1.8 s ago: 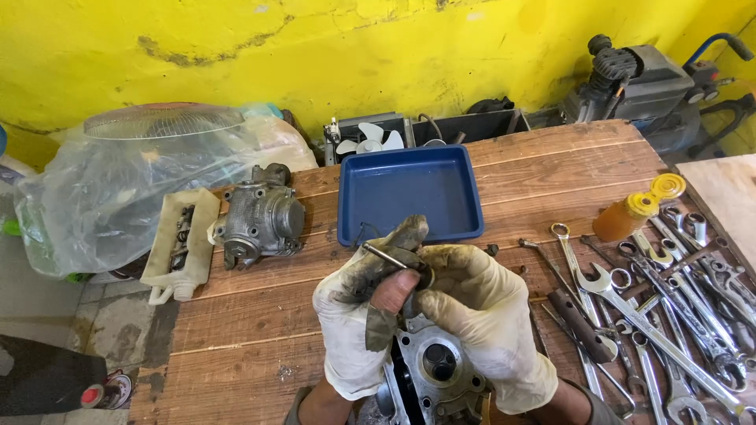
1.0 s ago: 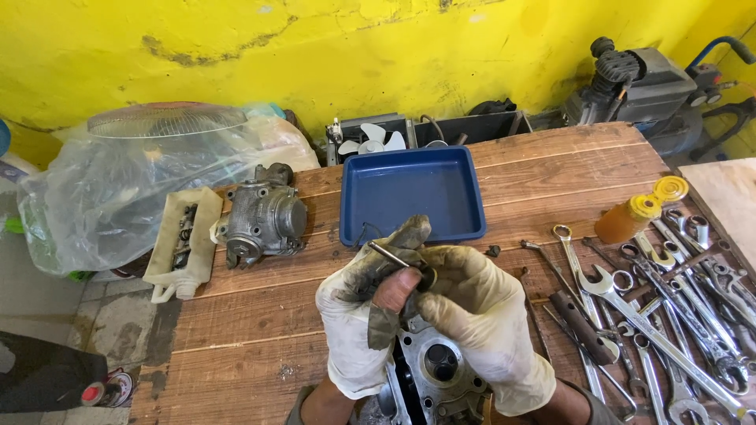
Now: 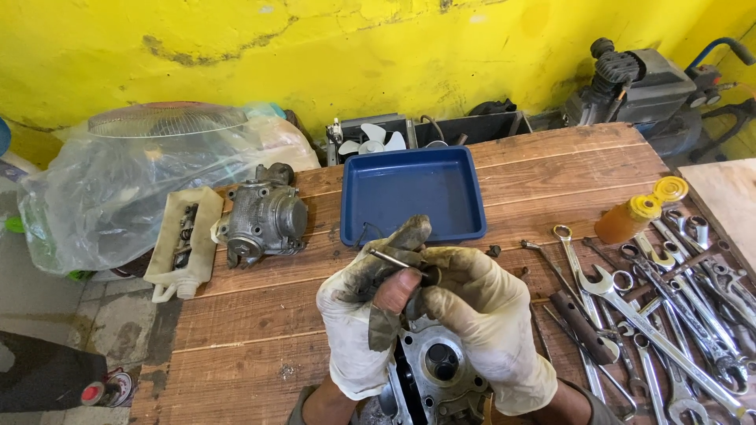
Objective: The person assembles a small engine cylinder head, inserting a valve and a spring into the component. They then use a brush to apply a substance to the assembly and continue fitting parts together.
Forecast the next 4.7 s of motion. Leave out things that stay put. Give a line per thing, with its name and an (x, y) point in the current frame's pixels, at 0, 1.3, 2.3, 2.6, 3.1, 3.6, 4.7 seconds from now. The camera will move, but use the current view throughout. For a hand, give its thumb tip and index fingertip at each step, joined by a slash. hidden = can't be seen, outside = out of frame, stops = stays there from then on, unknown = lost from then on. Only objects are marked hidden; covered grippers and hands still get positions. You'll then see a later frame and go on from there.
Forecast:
left hand: (415, 271)/(415, 240) (406, 271)/(405, 244) (385, 268)/(377, 238) (376, 267)/(377, 239) (372, 265)/(373, 238) (377, 262)/(382, 244) (429, 269)/(425, 237)

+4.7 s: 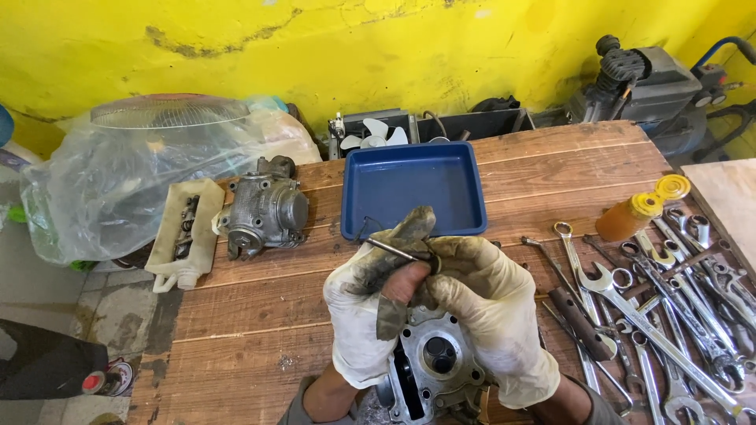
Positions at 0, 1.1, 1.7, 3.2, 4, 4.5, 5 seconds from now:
metal engine valve: (408, 255) outside outside (472, 371) (479, 397) (436, 347) (434, 345)
left hand: (426, 261)/(422, 230) (353, 323)/(339, 270) (375, 350)/(372, 296) (359, 334)/(370, 309) (359, 326)/(370, 304) (362, 329)/(370, 302) (364, 325)/(375, 299)
right hand: (433, 287)/(434, 249) outside/(657, 395) outside (472, 351)/(474, 337) (475, 405)/(490, 351) (423, 347)/(428, 333) (424, 330)/(429, 317)

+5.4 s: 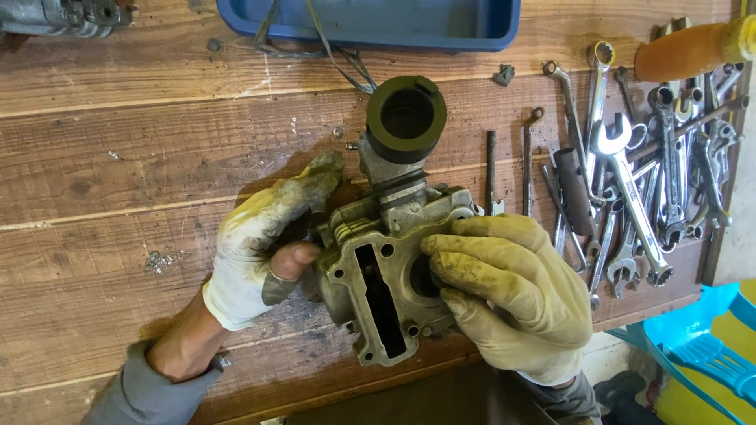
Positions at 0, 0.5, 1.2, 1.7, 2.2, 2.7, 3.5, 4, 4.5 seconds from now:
cylinder head with black rubber intake: (399, 260) (402, 261) (425, 267) (430, 266) stops
left hand: (312, 251)/(326, 183) (314, 248)/(323, 183) (452, 400)/(424, 281) (447, 348)/(410, 260) (441, 345)/(409, 266) (436, 344)/(404, 265) (433, 348)/(406, 271) (437, 351)/(411, 272) (441, 352)/(418, 277)
right hand: (445, 287)/(441, 261) (486, 316)/(473, 264) (484, 320)/(472, 263) (486, 316)/(475, 260) (522, 290)/(491, 257) (507, 298)/(470, 274) (515, 295)/(465, 269) (510, 289)/(464, 271) (521, 305)/(458, 274)

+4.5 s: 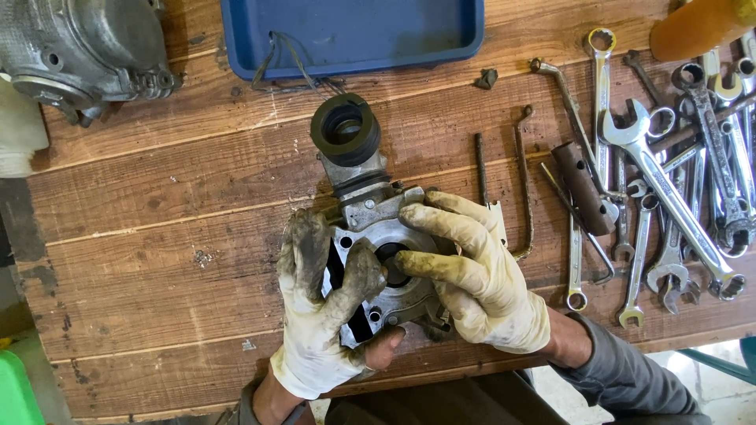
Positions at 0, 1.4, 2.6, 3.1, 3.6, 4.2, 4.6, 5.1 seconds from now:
left hand: (397, 338)/(372, 266) (399, 336)/(373, 260) (405, 329)/(383, 257) (401, 335)/(360, 262) (403, 332)/(372, 263) (396, 331)/(382, 265) (394, 332)/(354, 265) (394, 342)/(347, 269)
right hand: (449, 289)/(403, 262) (449, 289)/(407, 261) (441, 295)/(398, 274) (422, 251)/(433, 186) (432, 264)/(432, 186) (438, 295)/(406, 250) (411, 257)/(428, 156) (411, 265)/(423, 179)

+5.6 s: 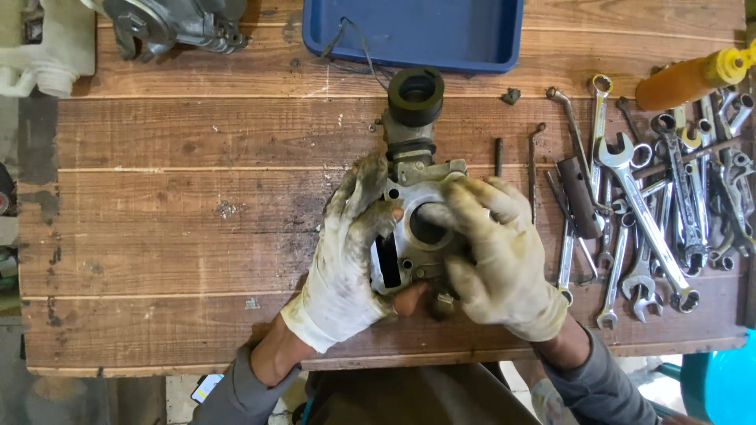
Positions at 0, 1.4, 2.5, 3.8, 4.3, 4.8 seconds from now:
cylinder head with black rubber intake: (416, 215) (413, 204) (409, 185) (427, 213) (430, 210) (443, 206)
left hand: (430, 280)/(395, 206) (385, 275)/(343, 164) (372, 250)/(347, 145) (411, 236)/(410, 225) (417, 238)/(423, 220) (421, 251)/(441, 208)
right hand: (460, 263)/(456, 193) (483, 236)/(500, 222) (488, 213)/(485, 201) (484, 267)/(490, 239) (485, 268)/(493, 237) (495, 265)/(495, 234)

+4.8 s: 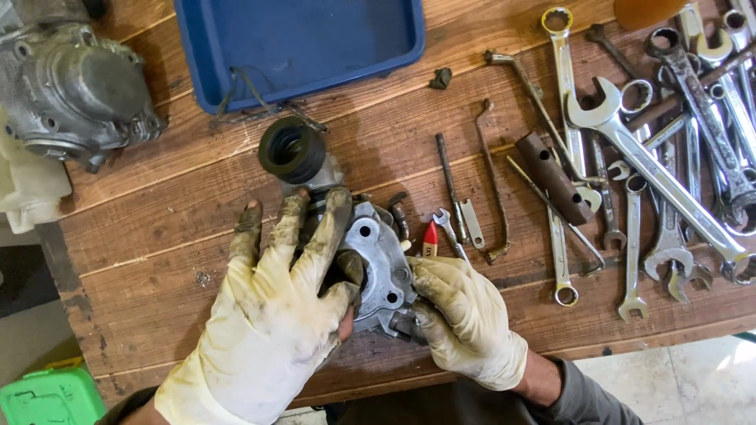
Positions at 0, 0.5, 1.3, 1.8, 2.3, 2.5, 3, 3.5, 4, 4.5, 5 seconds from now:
cylinder head with black rubber intake: (354, 257) (358, 253) (356, 254) (352, 280) (333, 279) (325, 275) (311, 276) (324, 278) (295, 265) (288, 263) (275, 261)
left hand: (347, 308)/(356, 258) (345, 306)/(347, 276) (348, 306)/(358, 266) (328, 265)/(303, 188) (313, 247)/(304, 191) (298, 237)/(302, 193) (270, 287)/(235, 203) (284, 412)/(314, 268) (260, 337)/(275, 238) (244, 323)/(260, 232) (226, 318)/(251, 224)
right hand: (422, 313)/(417, 276) (422, 312)/(419, 273) (417, 318)/(418, 275) (383, 380)/(389, 336) (362, 378)/(379, 336) (344, 385)/(361, 337) (272, 394)/(310, 362) (280, 393)/(328, 348) (340, 316)/(309, 312) (362, 319)/(350, 294) (351, 313)/(345, 285)

